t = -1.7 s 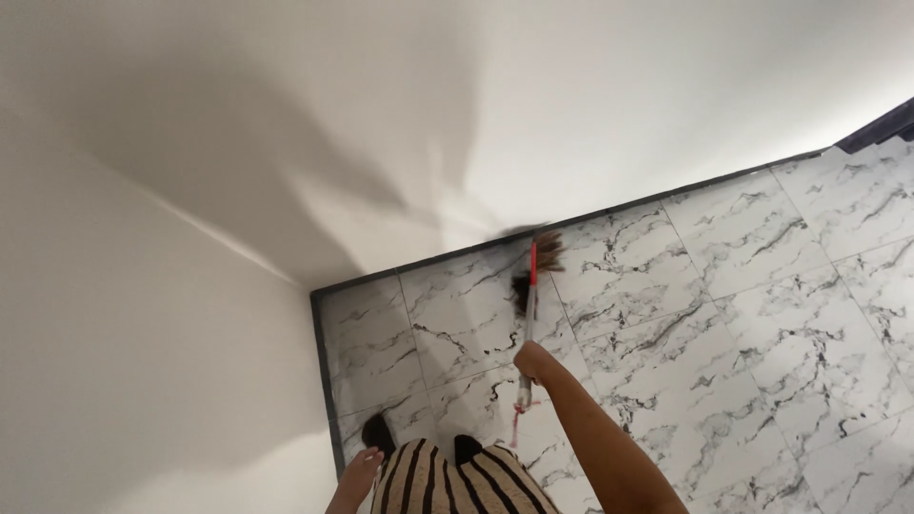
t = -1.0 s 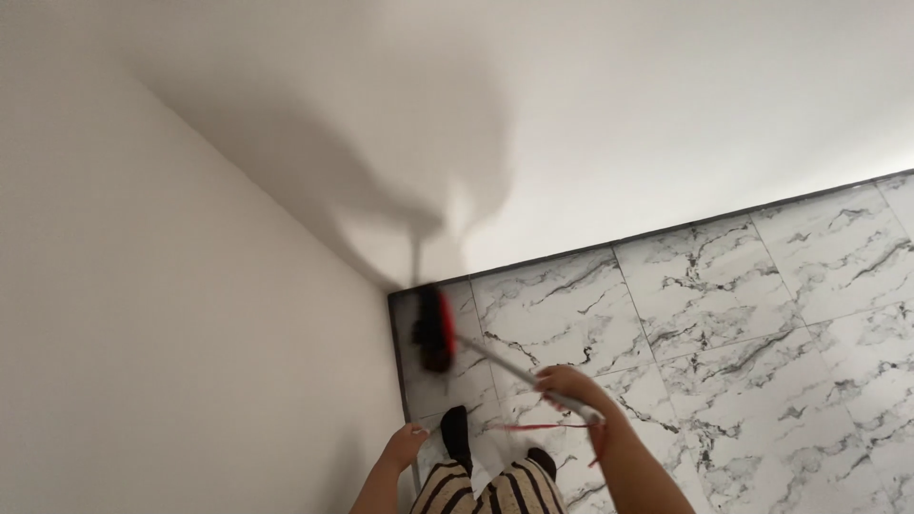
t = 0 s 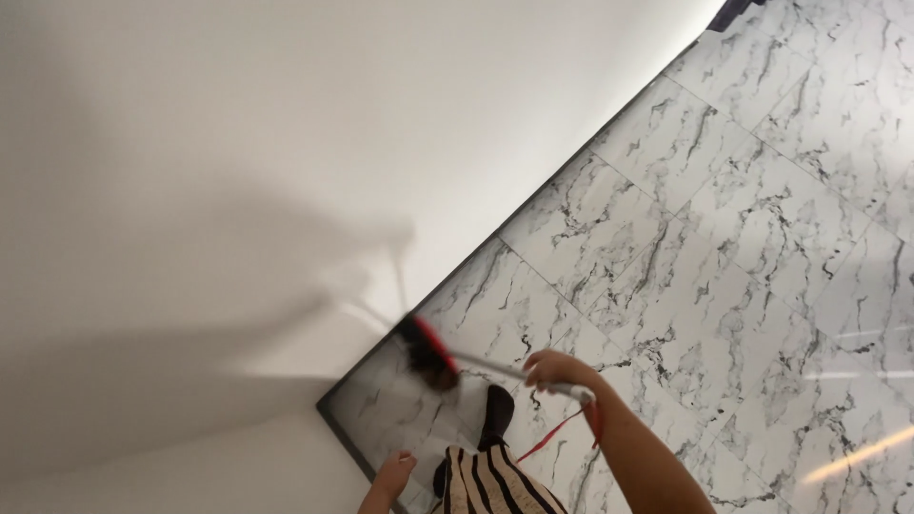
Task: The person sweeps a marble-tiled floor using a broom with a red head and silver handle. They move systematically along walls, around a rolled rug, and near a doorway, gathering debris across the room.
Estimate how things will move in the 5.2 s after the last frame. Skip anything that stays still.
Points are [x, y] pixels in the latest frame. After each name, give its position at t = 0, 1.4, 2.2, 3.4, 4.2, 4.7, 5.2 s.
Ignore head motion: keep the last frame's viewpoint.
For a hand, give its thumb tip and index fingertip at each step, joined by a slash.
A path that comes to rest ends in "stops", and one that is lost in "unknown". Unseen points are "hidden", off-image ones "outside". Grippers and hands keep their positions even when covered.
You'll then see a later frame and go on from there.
broom with red head and silver handle: [483, 364] [659, 260] [628, 362] [808, 478] outside outside outside
left hand: [416, 453]/[414, 453] [494, 275]/[491, 283] [520, 267]/[512, 269] [658, 366]/[646, 362] [786, 432]/[773, 423] [828, 459]/[811, 447] outside
right hand: [529, 386]/[521, 376] [648, 307]/[653, 308] [595, 355]/[587, 355] [761, 504]/[754, 499] outside outside outside

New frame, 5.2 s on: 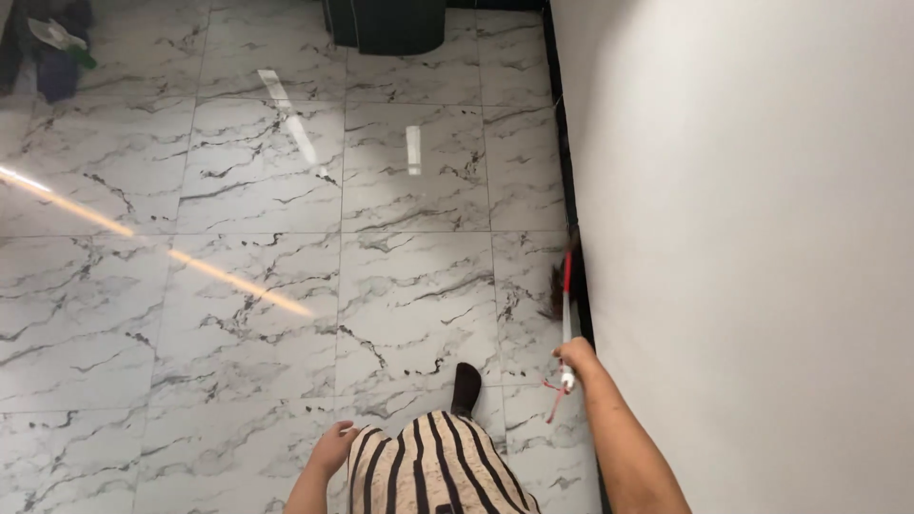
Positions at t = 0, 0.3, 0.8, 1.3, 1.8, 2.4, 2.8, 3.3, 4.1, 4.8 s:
broom with red head and silver handle: [567, 308] [491, 286] [504, 242] [557, 231] [448, 167] [562, 125] [473, 122] [572, 74] [537, 56] [457, 59]
left hand: [358, 427]/[355, 423] [397, 403]/[394, 398] [402, 376]/[393, 374] [418, 311]/[409, 312] [431, 241]/[424, 246] [454, 217]/[445, 226] [471, 211]/[460, 221] [477, 199]/[467, 207] [476, 171]/[469, 179] [422, 133]/[418, 143]
right hand: [553, 354]/[557, 360] [494, 330]/[495, 332] [545, 291]/[544, 282] [561, 281]/[564, 282] [504, 191]/[502, 193] [570, 168]/[571, 171] [529, 127]/[521, 135] [587, 115]/[590, 115] [578, 80]/[570, 84] [488, 76]/[487, 83]

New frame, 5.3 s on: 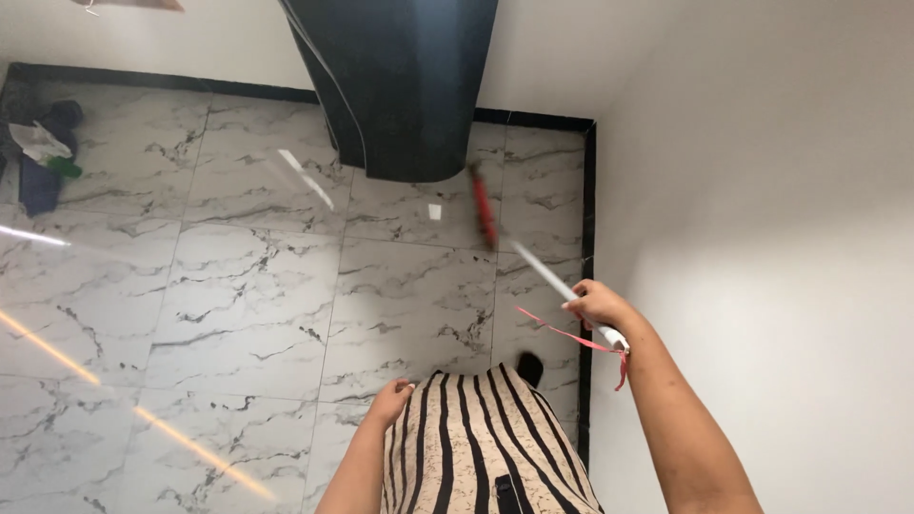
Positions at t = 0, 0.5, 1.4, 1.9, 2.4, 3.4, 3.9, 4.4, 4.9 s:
broom with red head and silver handle: [534, 264] [532, 246] [617, 148] [443, 244] [408, 186] [222, 345] [217, 309] [262, 182] [139, 285]
left hand: [416, 382]/[409, 380] [427, 347]/[423, 347] [478, 303]/[472, 305] [457, 344]/[453, 347] [424, 347]/[421, 349] [258, 358]/[260, 361] [258, 335]/[265, 337] [287, 210]/[293, 213] [218, 273]/[219, 275]
right hand: [568, 307]/[571, 296] [549, 293]/[547, 282] [625, 198]/[626, 203] [494, 268]/[491, 266] [465, 202]/[459, 192] [338, 245]/[343, 242] [375, 233]/[362, 229] [364, 172]/[359, 175] [326, 183]/[332, 179]

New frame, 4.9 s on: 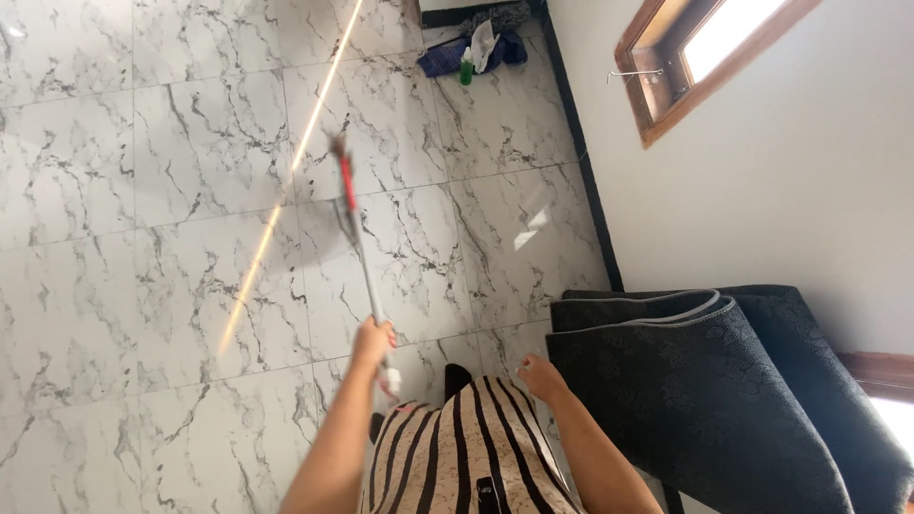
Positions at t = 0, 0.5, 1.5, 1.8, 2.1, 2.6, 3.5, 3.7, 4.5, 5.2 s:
broom with red head and silver handle: [363, 260] [480, 300] [476, 293] [378, 303] [337, 276] [430, 299] [434, 288] [404, 289] [446, 265] [355, 255]
left hand: [392, 323]/[391, 318] [457, 349]/[458, 350] [448, 342]/[446, 336] [385, 344]/[386, 346] [370, 333]/[360, 320] [422, 341]/[419, 335] [420, 342]/[409, 329] [398, 343]/[391, 333] [418, 311]/[420, 305] [376, 314]/[363, 300]
right hand: [517, 372]/[524, 368] [532, 385]/[535, 382] [540, 391]/[541, 389] [520, 381]/[526, 377] [514, 372]/[520, 369] [533, 383]/[537, 380] [529, 382]/[534, 376] [525, 374]/[529, 369] [541, 371]/[547, 366] [518, 365]/[522, 359]

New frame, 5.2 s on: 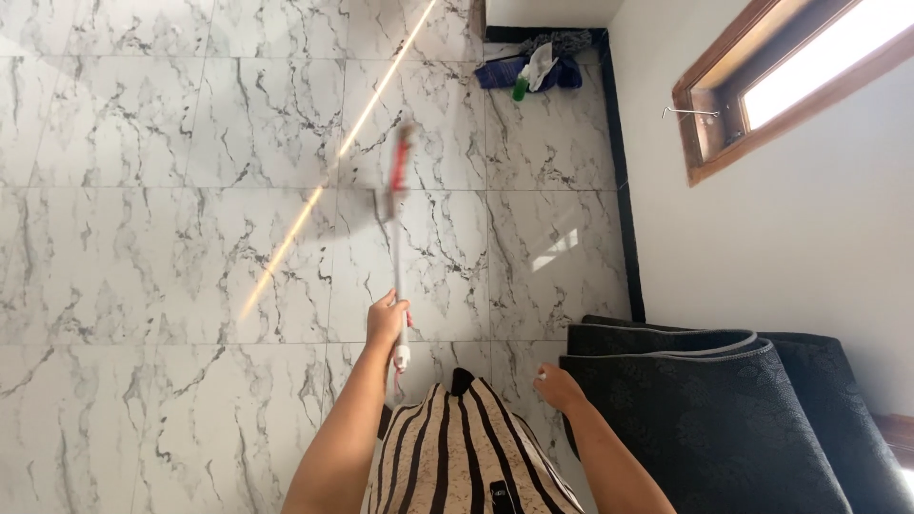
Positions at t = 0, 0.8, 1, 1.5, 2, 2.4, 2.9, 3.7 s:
broom with red head and silver handle: [397, 246] [400, 270] [438, 227] [591, 259] [569, 290] [530, 215] [590, 221] [589, 120]
left hand: [408, 305]/[396, 290] [429, 322]/[412, 309] [459, 301]/[444, 288] [524, 295]/[525, 288] [404, 298]/[400, 297] [415, 262]/[413, 261] [400, 261]/[397, 261] [463, 216]/[456, 218]
right hand: [536, 381]/[539, 376] [530, 381]/[534, 378] [514, 343]/[508, 345] [572, 319]/[581, 308] [533, 349]/[541, 347] [542, 261]/[541, 266] [563, 273]/[572, 278] [602, 180]/[607, 172]

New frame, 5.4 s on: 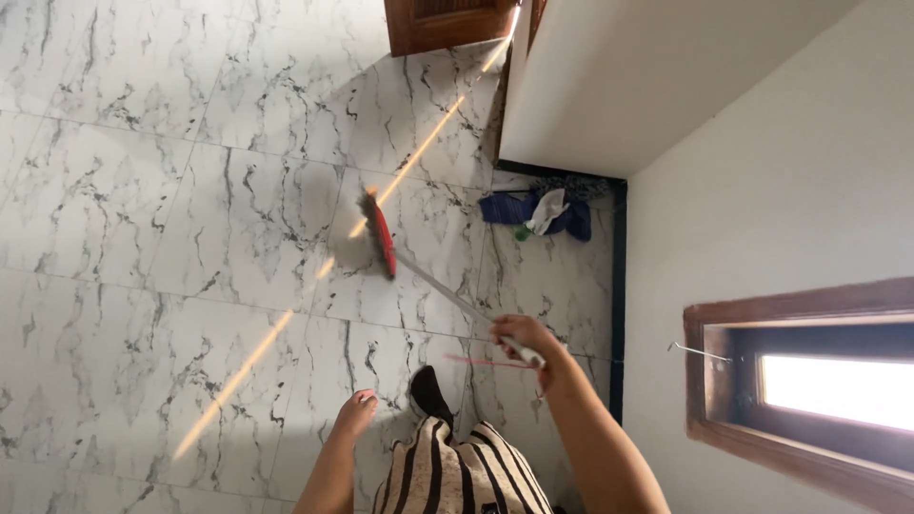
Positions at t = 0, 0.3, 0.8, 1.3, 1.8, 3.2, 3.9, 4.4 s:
broom with red head and silver handle: [434, 284] [494, 266] [402, 265] [477, 187] [417, 164] [475, 67] [399, 17] [399, 74]
left hand: [376, 398]/[377, 392] [377, 373]/[378, 367] [321, 379]/[319, 378] [342, 330]/[344, 329] [382, 293]/[379, 295] [345, 174]/[347, 180] [336, 166]/[337, 174] [323, 185]/[327, 193]
right hand: [494, 329]/[490, 327] [520, 337]/[524, 331] [430, 305]/[436, 304] [496, 246]/[497, 240] [467, 189]/[461, 191] [478, 119]/[481, 121] [436, 42]/[439, 47] [402, 119]/[397, 118]

